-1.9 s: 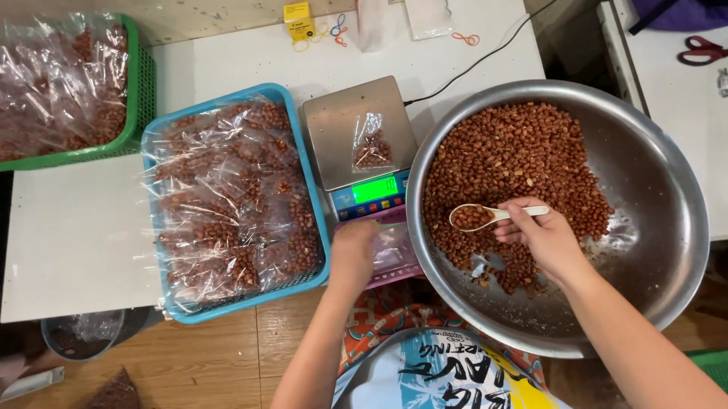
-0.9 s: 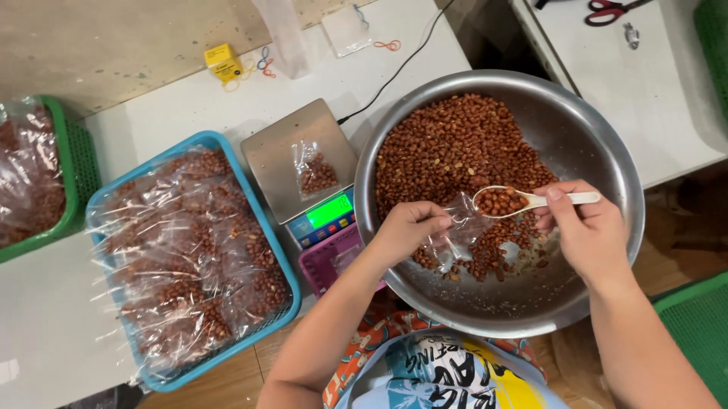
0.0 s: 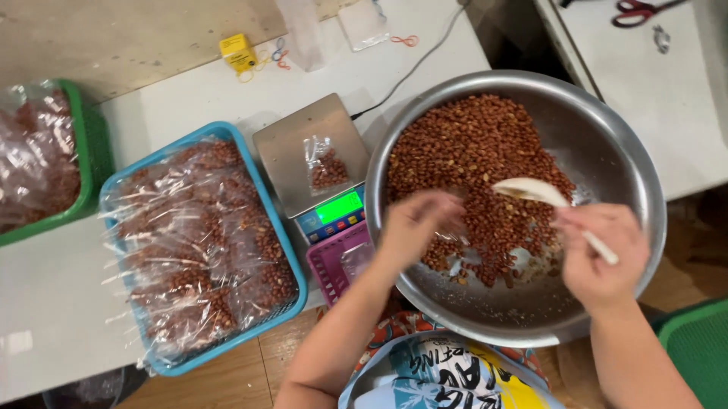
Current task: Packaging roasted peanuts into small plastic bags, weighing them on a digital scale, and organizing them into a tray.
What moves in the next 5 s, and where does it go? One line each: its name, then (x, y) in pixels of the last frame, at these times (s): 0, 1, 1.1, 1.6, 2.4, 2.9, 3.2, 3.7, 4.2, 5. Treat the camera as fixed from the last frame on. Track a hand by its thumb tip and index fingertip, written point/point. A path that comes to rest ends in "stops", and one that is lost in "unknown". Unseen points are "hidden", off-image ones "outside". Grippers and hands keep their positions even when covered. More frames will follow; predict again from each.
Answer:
white plastic spoon: (557, 202) (448, 226) (457, 224) (482, 215) (433, 230) (486, 210) (517, 195) (499, 194) (476, 217) (472, 229)
small clear peanut bag: (325, 166) (341, 191) (354, 205) (430, 245) (332, 154) (332, 154) (332, 154) (332, 154) (332, 154) (282, 143)
small clear peanut bag: (448, 220) (310, 166) (310, 166) (310, 166) (272, 129) (389, 203) (442, 228) (378, 186) (305, 131) (319, 159)
left hand: (449, 207)/(458, 201) (361, 204)/(328, 172) (373, 222)/(354, 192) (436, 273)/(435, 221) (265, 128)/(269, 122) (403, 230)/(365, 168) (433, 260)/(433, 205) (371, 169)/(386, 172) (306, 130)/(312, 116) (298, 132)/(296, 127)
right hand: (567, 223)/(566, 214) (455, 217)/(448, 221) (468, 214)/(459, 216) (494, 237)/(483, 222) (439, 226)/(434, 228) (505, 205)/(493, 201) (541, 199)/(532, 188) (515, 215)/(512, 205) (492, 227)/(487, 216) (485, 238)/(480, 225)

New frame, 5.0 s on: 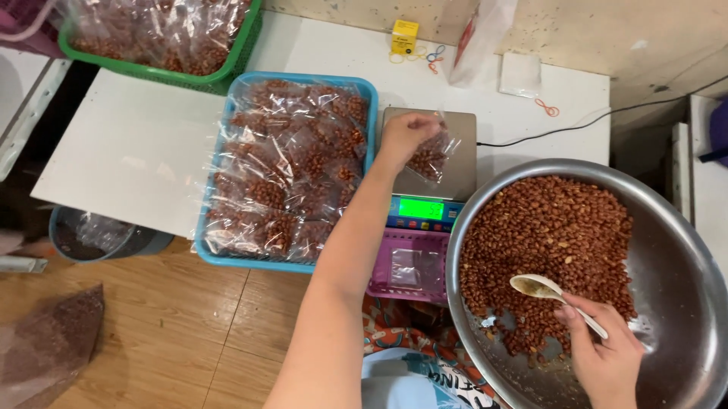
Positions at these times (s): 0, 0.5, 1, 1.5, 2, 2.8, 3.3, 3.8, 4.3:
white plastic spoon: (559, 295) (550, 287) (621, 312) (692, 317) (657, 332) (543, 323) (538, 292) (558, 292) (621, 300)
large steel bowl of peanuts: (591, 301) (591, 301) (591, 301) (578, 287) (596, 289) stops
small clear peanut bag: (425, 132) (278, 188) hidden hidden hidden hidden hidden hidden hidden
small clear peanut bag: hidden hidden hidden hidden hidden hidden (431, 258) (431, 246) (522, 284)
left hand: (436, 130)/(436, 125) (279, 198)/(284, 187) (402, 226)/(402, 218) (480, 198)/(475, 179) (470, 282)/(465, 268) (415, 262)/(418, 250) (424, 252)/(431, 251) (416, 232)/(420, 243) (509, 282)/(507, 277)
right hand: (569, 311)/(569, 296) (561, 301)/(565, 293) (638, 331)/(638, 326) (712, 315)/(727, 319) (676, 323)/(674, 337) (541, 305)/(544, 321) (566, 287)/(545, 285) (596, 296)/(572, 290) (674, 308)/(644, 297)

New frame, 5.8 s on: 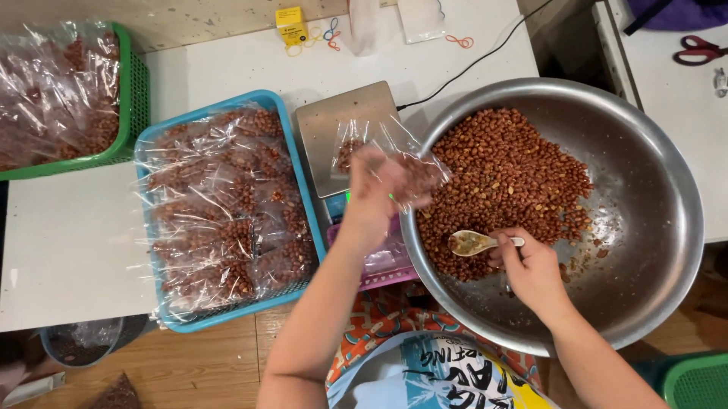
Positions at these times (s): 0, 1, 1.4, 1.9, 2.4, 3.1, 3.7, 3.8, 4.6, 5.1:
white plastic spoon: (490, 242) (489, 245) (550, 231) (513, 232) (489, 249) (510, 273) (512, 279) (511, 281) (506, 258) (468, 228)
small clear peanut bag: (416, 176) (395, 207) (476, 246) (348, 141) (353, 143) (360, 147) (360, 147) (360, 147) (303, 107) (207, 284)
small clear peanut bag: (351, 149) (351, 149) (351, 149) (373, 139) (391, 130) (471, 249) (473, 264) (475, 266) (362, 146) (362, 146)
left hand: (396, 168)/(382, 155) (412, 225)/(391, 180) (463, 272)/(475, 219) (347, 130)/(354, 132) (374, 136)/(368, 128) (476, 247)/(489, 230) (487, 230)/(493, 236) (479, 239)/(493, 238) (304, 120)/(309, 108) (213, 292)/(207, 276)
right hand: (505, 238)/(491, 237) (506, 235)/(492, 238) (568, 254)/(561, 239) (523, 248)/(521, 227) (490, 250)/(495, 245) (515, 265)/(495, 242) (518, 266)/(495, 238) (519, 273)/(495, 237) (514, 263)/(514, 231) (480, 233)/(478, 225)

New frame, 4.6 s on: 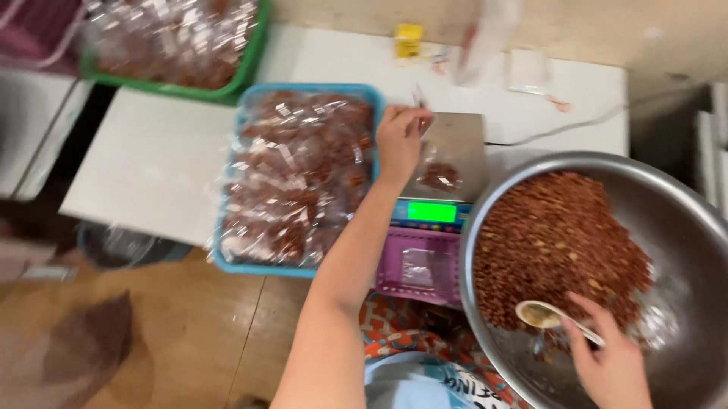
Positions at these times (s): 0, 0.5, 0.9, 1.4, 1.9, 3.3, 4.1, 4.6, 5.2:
white plastic spoon: (561, 319) (532, 277) (518, 274) (527, 293) (534, 275) (535, 271) (597, 301) (596, 300) (606, 308)
small clear peanut bag: (422, 111) (275, 235) (289, 238) hidden hidden hidden hidden hidden hidden
small clear peanut bag: hidden hidden hidden hidden hidden (444, 259) (514, 270) (553, 287) (453, 150)
left hand: (418, 123)/(429, 114) (279, 244)/(280, 227) (302, 253)/(286, 232) (409, 260)/(414, 250) (424, 261)/(431, 248) (434, 247)/(446, 249) (504, 268)/(495, 266) (568, 314)/(574, 274) (460, 152)/(449, 139)
right hand: (569, 327)/(578, 297) (543, 286)/(543, 277) (527, 288)/(526, 275) (533, 283)/(530, 296) (553, 263)/(535, 266) (562, 262)/(542, 263) (636, 298)/(608, 293) (597, 331)/(591, 306) (627, 325)/(618, 310)

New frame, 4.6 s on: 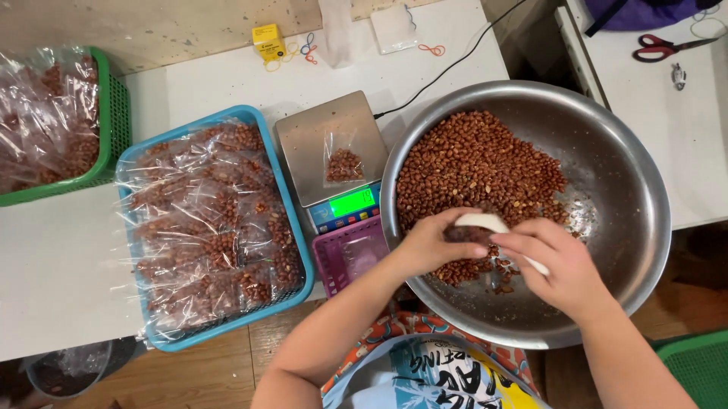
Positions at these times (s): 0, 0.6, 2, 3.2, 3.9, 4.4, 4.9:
white plastic spoon: (503, 231) (518, 232) (458, 236) (485, 230) (536, 217) (500, 230) (485, 231)
small clear peanut bag: (464, 235) (336, 142) (338, 167) (338, 167) (338, 167) (338, 167) (167, 260)
small clear peanut bag: hidden hidden hidden (394, 233) (478, 222) (322, 146) (338, 164)
left hand: (482, 256)/(479, 215) (345, 141)/(331, 132) (361, 252)/(359, 237) (382, 228)/(382, 225) (478, 235)/(480, 216) (332, 145)/(316, 138) (168, 287)/(171, 254)
right hand: (514, 258)/(499, 238) (538, 240)/(528, 229) (455, 223)/(458, 233) (503, 213)/(490, 221) (536, 239)/(532, 230) (513, 238)/(506, 229) (498, 233)/(492, 228)

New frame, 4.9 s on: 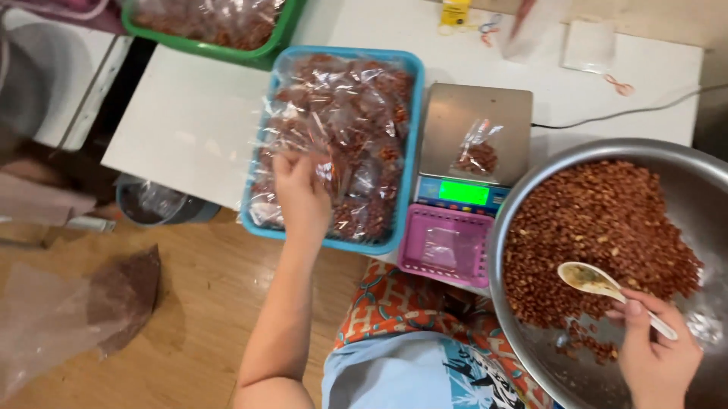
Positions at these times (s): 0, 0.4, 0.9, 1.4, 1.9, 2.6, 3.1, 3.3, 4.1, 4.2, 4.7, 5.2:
white plastic spoon: (619, 294) (604, 284) (601, 282) (573, 301) (588, 270) (613, 295) (675, 306) (685, 305) (608, 294) (572, 286) (580, 286) (712, 323)
small clear peanut bag: (320, 162) (325, 186) (341, 181) hidden hidden hidden hidden hidden hidden hidden hidden hidden
small clear peanut bag: (479, 151) (479, 151) (479, 151) (479, 151) (479, 151) (479, 151) (479, 151) (479, 151) (479, 151) (480, 118) (525, 184) (562, 274)
small clear peanut bag: hidden hidden hidden hidden hidden (482, 228) (562, 264) (591, 275) (495, 129) (509, 151) stops
left hand: (309, 186)/(327, 159) (319, 199)/(333, 181) (348, 180)/(336, 163) (452, 242)/(456, 226) (458, 234)/(470, 231) (461, 207)/(463, 217) (543, 258)/(545, 253) (579, 269)/(580, 265) (503, 140)/(488, 124) (488, 115)/(503, 105) (536, 203)/(514, 152) (573, 305)/(591, 262)
right hand: (635, 304)/(629, 295) (621, 289)/(618, 285) (615, 284)/(621, 284) (587, 289)/(574, 301) (619, 265)/(596, 264) (648, 293)/(622, 290) outside/(702, 306) (727, 318)/(705, 307) (618, 302)/(611, 291) (583, 295)/(575, 285) (598, 287)/(584, 281) outside

